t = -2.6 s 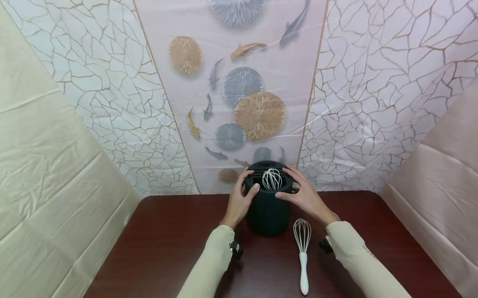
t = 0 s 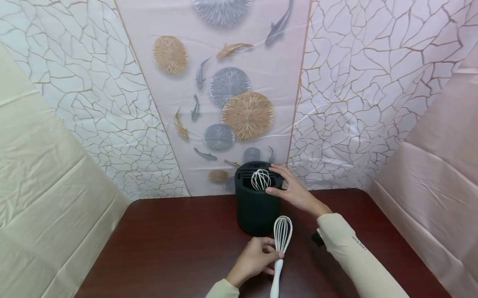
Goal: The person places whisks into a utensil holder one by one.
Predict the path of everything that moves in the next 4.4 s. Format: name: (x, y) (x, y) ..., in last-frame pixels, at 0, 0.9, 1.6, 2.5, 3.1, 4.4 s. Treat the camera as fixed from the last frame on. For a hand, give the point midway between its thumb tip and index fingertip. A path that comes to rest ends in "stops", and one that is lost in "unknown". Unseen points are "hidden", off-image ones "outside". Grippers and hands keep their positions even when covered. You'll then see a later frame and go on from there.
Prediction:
white whisk: (279, 257) (236, 208) (233, 166) (243, 165) (248, 176) (252, 179)
left hand: (287, 248) (243, 203) (239, 161) (245, 161) (253, 171) (257, 171)

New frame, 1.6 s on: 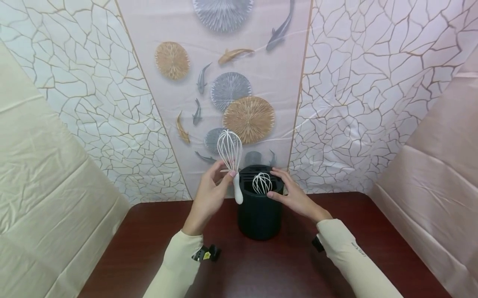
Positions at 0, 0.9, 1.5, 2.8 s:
white whisk: (235, 170) (244, 168) (249, 179) (253, 182)
left hand: (240, 165) (247, 164) (255, 175) (258, 174)

